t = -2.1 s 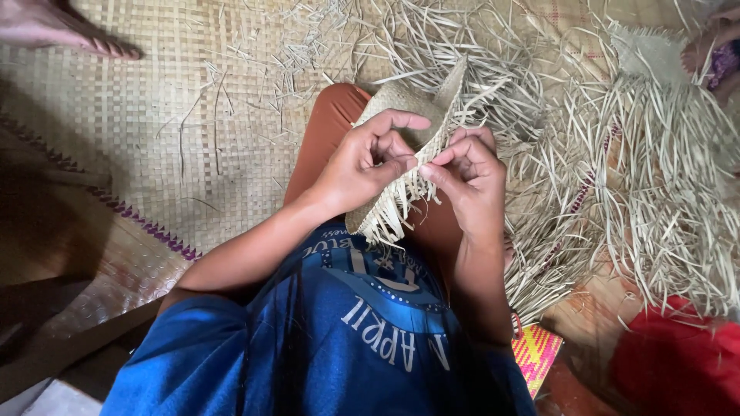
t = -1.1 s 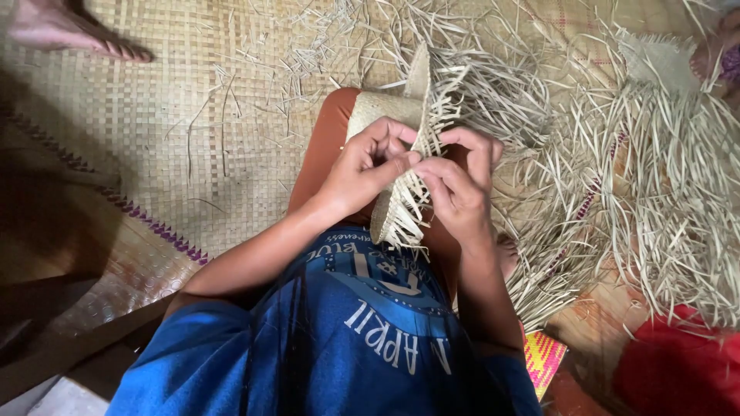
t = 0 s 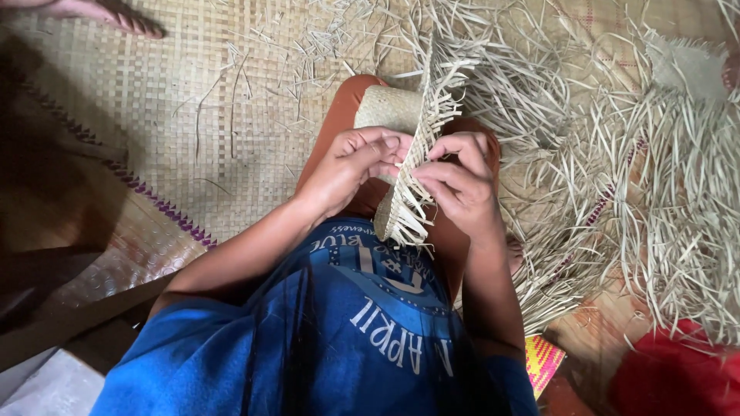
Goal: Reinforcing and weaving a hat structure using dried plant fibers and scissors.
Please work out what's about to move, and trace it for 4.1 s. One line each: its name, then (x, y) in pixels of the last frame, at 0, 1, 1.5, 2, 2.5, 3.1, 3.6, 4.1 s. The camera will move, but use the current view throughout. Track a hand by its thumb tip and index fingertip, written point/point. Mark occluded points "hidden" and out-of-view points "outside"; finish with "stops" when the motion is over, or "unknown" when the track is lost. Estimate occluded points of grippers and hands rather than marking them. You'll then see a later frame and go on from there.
woven straw hat: (410, 136) (429, 142) (441, 128) (444, 133) (449, 127) (528, 184) (473, 147) (462, 157)
left hand: (395, 141)/(411, 146) (447, 127)/(451, 131) (442, 133)/(444, 139) (447, 137)/(443, 150) (454, 148)/(452, 154) (552, 149)/(550, 151) (473, 131)/(483, 136) (466, 162)/(470, 165)
right hand: (416, 174)/(410, 174) (424, 158)/(429, 158) (461, 150)/(452, 145) (453, 152)/(450, 149) (450, 154)/(456, 154) (370, 227)/(381, 173) outside (505, 222)/(509, 244)

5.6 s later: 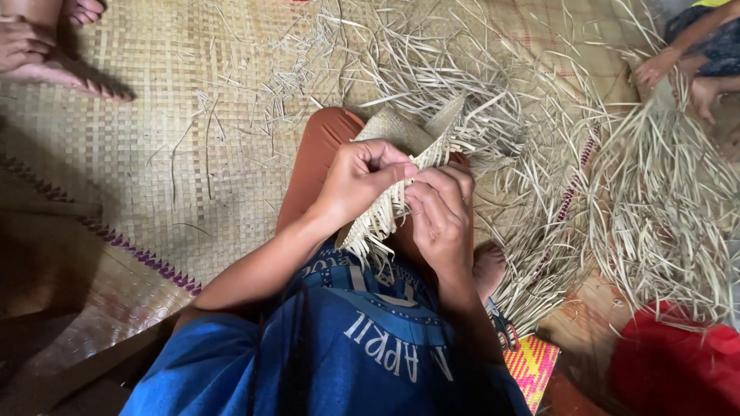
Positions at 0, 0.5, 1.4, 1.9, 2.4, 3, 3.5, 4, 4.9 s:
left hand: (414, 172)/(413, 167) (409, 180)/(414, 162) (407, 185)/(402, 170) (407, 173)/(405, 172) (392, 166)/(394, 166) (390, 182)/(401, 161) (398, 189)/(405, 178) (395, 178)/(398, 181) (400, 188)/(406, 174)
right hand: (402, 189)/(405, 189) (416, 188)/(415, 185) (411, 191)/(411, 188) (401, 194)/(396, 192) (382, 197)/(377, 202) (405, 189)/(415, 190) (406, 193)/(404, 192) (393, 193)/(396, 189) (405, 183)/(413, 182)

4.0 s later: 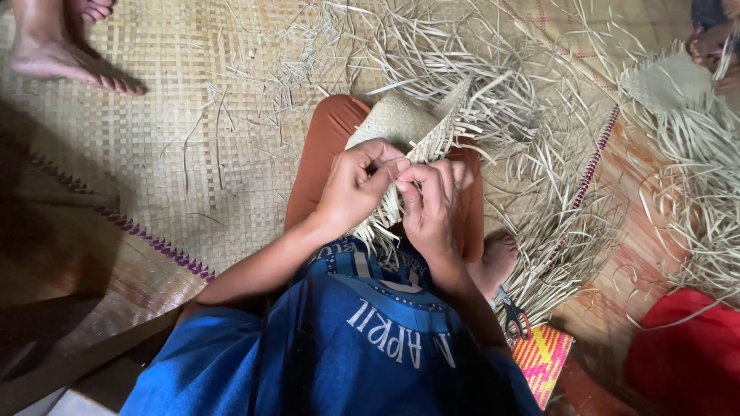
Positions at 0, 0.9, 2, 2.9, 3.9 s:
woven straw hat: (409, 141) (413, 148) (405, 145) (393, 146) (398, 144)
left hand: (401, 166)/(404, 169) (406, 176)/(412, 161) (394, 157)/(400, 160) (392, 155)/(386, 168) (394, 171)/(402, 162)
right hand: (399, 181)/(402, 177) (411, 171)/(420, 170) (398, 168)/(397, 160) (383, 176)/(392, 166) (398, 170)/(402, 161)

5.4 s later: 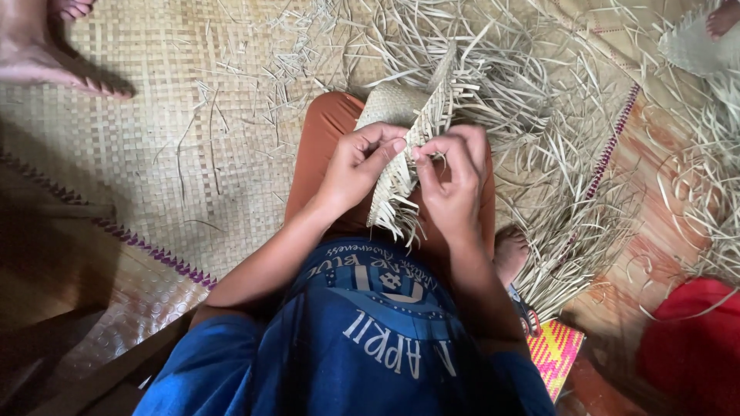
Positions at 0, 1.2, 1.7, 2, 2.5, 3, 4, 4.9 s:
woven straw hat: (412, 136) (419, 137) (416, 138) (416, 138) (413, 139) (404, 140) (379, 154) (370, 148)
left hand: (406, 145)/(414, 135) (415, 174)/(409, 170) (409, 173)/(396, 147) (411, 176)/(402, 148) (407, 171)/(396, 141) (402, 182)/(399, 165) (380, 149)/(370, 173) (375, 177)/(360, 167)
right hand: (419, 148)/(424, 152) (414, 174)/(422, 170) (420, 168)/(428, 168) (422, 172)/(439, 166) (414, 168)/(422, 157) (404, 176)/(401, 179) (386, 172)/(381, 171) (387, 173)/(387, 169)

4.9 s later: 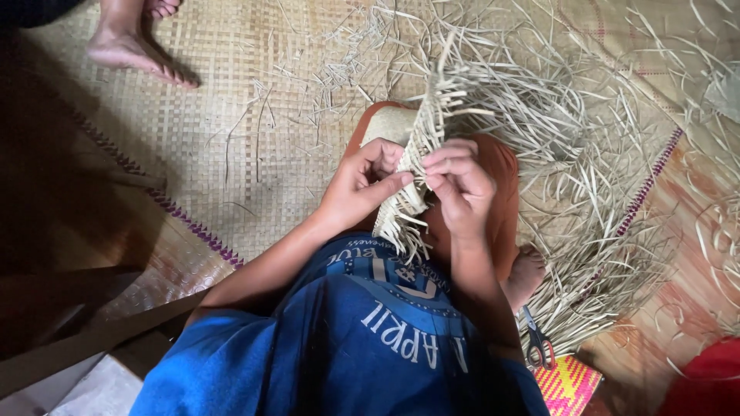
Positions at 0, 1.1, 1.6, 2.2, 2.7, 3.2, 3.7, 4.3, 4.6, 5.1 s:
woven straw hat: (414, 150) (409, 146) (417, 153) (136, 135) (286, 98) (405, 144) (404, 150) (427, 154) (440, 150) (449, 155)
black and red scissors: (536, 339) (536, 339) (536, 339) (536, 339) (535, 334) (534, 329) (529, 314) (505, 230) (469, 217) (492, 215)
left hand: (416, 177)/(403, 167) (398, 158)/(406, 156) (401, 149)/(405, 161) (28, 228)/(27, 244) (249, 132)/(218, 90) (397, 151)/(399, 117) (396, 136)/(397, 129) (422, 171)/(435, 149) (437, 174)/(437, 143) (451, 182)/(447, 158)
right hand: (428, 175)/(427, 172) (407, 152)/(407, 156) (425, 164)/(426, 166) (478, 132)/(483, 128) (500, 187)/(506, 197) (533, 306)/(541, 314) (547, 353)/(548, 356) (462, 300)/(462, 253) (427, 276)/(441, 248) (435, 270)/(458, 253)

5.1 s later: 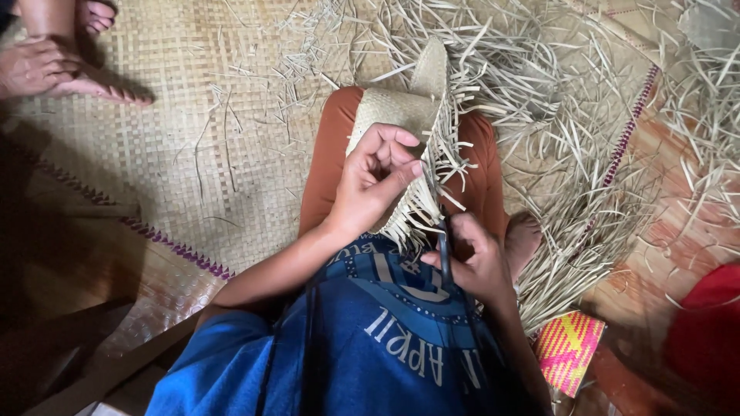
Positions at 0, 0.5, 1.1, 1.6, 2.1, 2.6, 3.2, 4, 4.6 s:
woven straw hat: (414, 139) (415, 138) (417, 141) (437, 140) (444, 139) (445, 140) (437, 146) stops
black and red scissors: (442, 225) (439, 225) (531, 201) (520, 151) (499, 181) (541, 154) (478, 202) (529, 198) (488, 203)
left hand: (421, 167)/(412, 143) (430, 174)/(420, 152) (423, 177)/(435, 151) (456, 190)/(480, 176) (459, 185)/(477, 174) (452, 173)/(454, 175) (442, 165)/(443, 142) (436, 165)/(451, 173) (453, 155)/(459, 149)
right hand: (421, 257)/(442, 236) (418, 248)/(440, 239) (448, 221)/(471, 209) (454, 197)/(481, 177) (462, 188)/(485, 179) (469, 182)/(501, 167) (455, 230)/(480, 219) (478, 226)/(496, 213) (474, 221)/(490, 220)

